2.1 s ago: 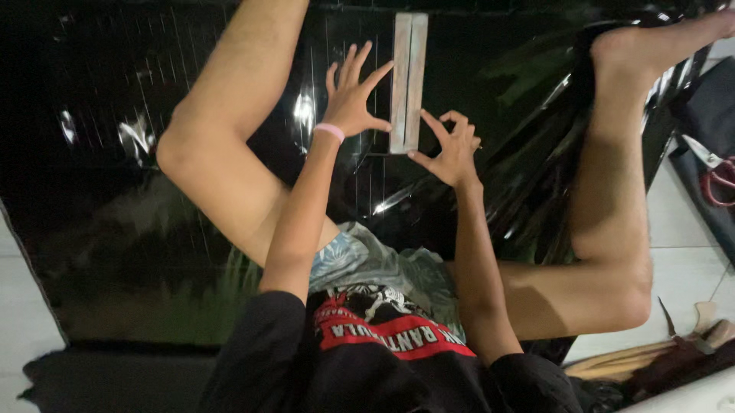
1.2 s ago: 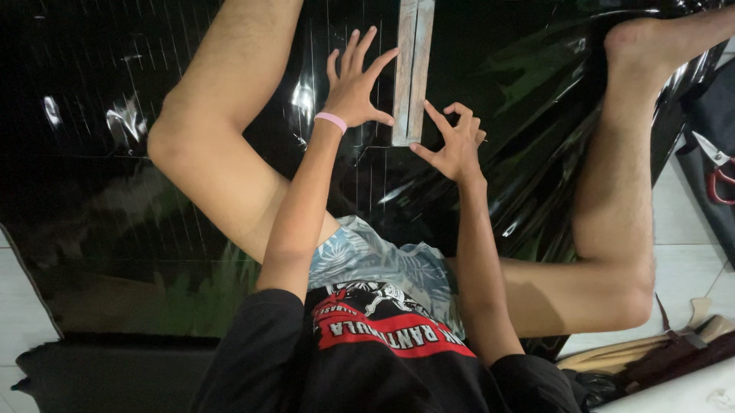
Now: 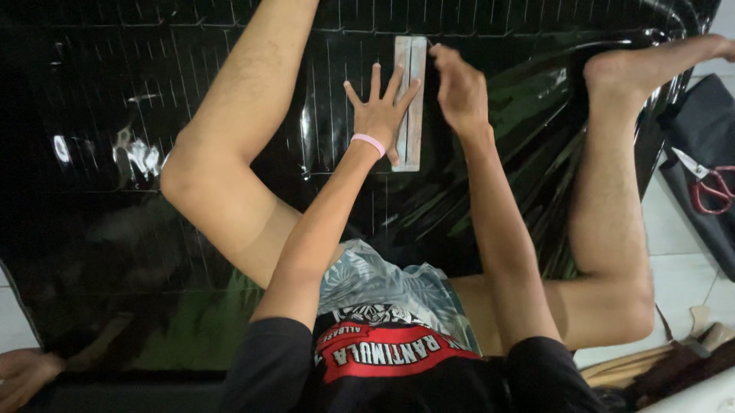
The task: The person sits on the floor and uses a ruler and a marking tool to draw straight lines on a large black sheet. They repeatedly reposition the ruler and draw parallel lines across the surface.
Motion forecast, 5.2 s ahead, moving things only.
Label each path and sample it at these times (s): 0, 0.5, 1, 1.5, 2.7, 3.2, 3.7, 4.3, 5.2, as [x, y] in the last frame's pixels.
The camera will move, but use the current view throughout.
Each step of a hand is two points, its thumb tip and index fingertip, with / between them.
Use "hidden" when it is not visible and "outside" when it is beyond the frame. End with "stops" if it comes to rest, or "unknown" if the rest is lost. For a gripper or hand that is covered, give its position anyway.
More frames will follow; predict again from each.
flat slotted ruler template: [409, 103] [413, 101] [414, 104] [432, 100] [441, 97] stops
thin metal marking tool: hidden [411, 175] [424, 66] [461, 148] [466, 140] [465, 139] [465, 139] [475, 94] [441, 173]
left hand: [394, 166]/[418, 79] [397, 162]/[422, 78] [398, 167]/[405, 84] [413, 167]/[435, 87] [424, 161]/[443, 84] stops
right hand: [444, 70]/[436, 56] [427, 186]/[416, 179] [439, 93]/[429, 73] [478, 159]/[471, 148] [482, 148]/[475, 139] [482, 147]/[475, 138] [480, 146]/[474, 137] [493, 105]/[485, 94] [450, 185]/[442, 176]

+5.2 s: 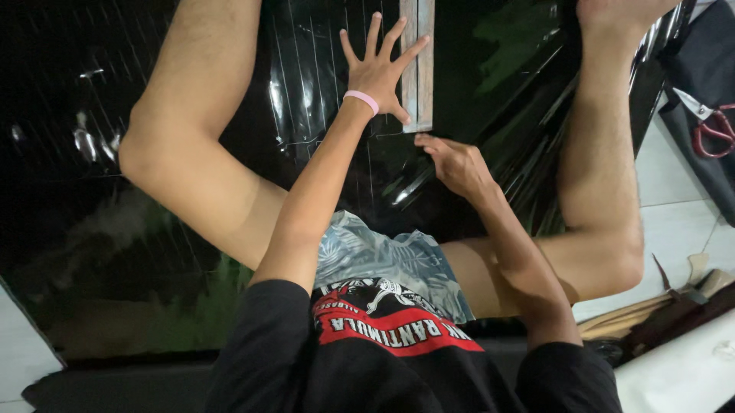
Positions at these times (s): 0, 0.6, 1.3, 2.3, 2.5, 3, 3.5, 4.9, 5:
flat slotted ruler template: [418, 57] [415, 58] [448, 52] [441, 54] [440, 53] [439, 54] [444, 56] [473, 47] [473, 43]
thin metal marking tool: [421, 138] [425, 7] [461, 93] [471, 83] [469, 76] [463, 106] [458, 135] [486, 75] [487, 73]
left hand: [404, 126]/[426, 39] [405, 126]/[409, 29] [434, 123]/[455, 39] [429, 124]/[446, 38] [428, 123]/[446, 37] [428, 125]/[446, 40] [431, 123]/[450, 37] [457, 113]/[478, 27] [458, 113]/[479, 25]
right hand: [432, 149]/[422, 140] [442, 36]/[431, 22] [480, 104]/[473, 94] [494, 91]/[484, 79] [491, 84]/[483, 74] outside [474, 142]/[465, 130] [507, 88]/[499, 77] [510, 87]/[502, 76]

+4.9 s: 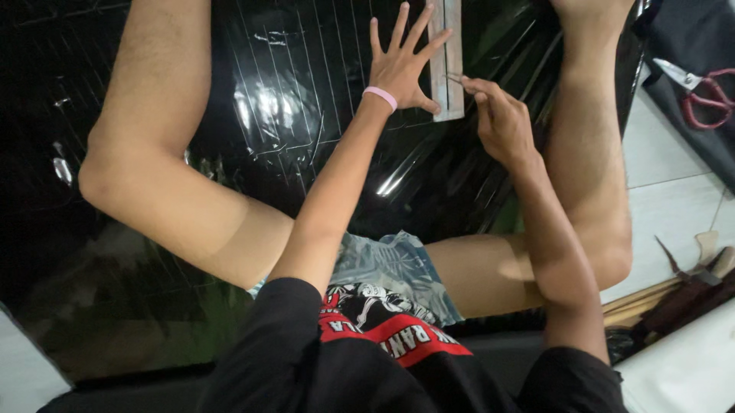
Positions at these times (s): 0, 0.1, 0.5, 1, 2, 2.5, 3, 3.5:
thin metal marking tool: [457, 79] [458, 77] [469, 79] [469, 72] [455, 106] [449, 122] hidden hidden
right hand: [479, 91]/[471, 81] [483, 91]/[473, 80] [491, 90]/[481, 78] [492, 81]/[483, 70] outside [473, 126]/[459, 119] [496, 35]/[483, 14] [485, 115]/[473, 109]

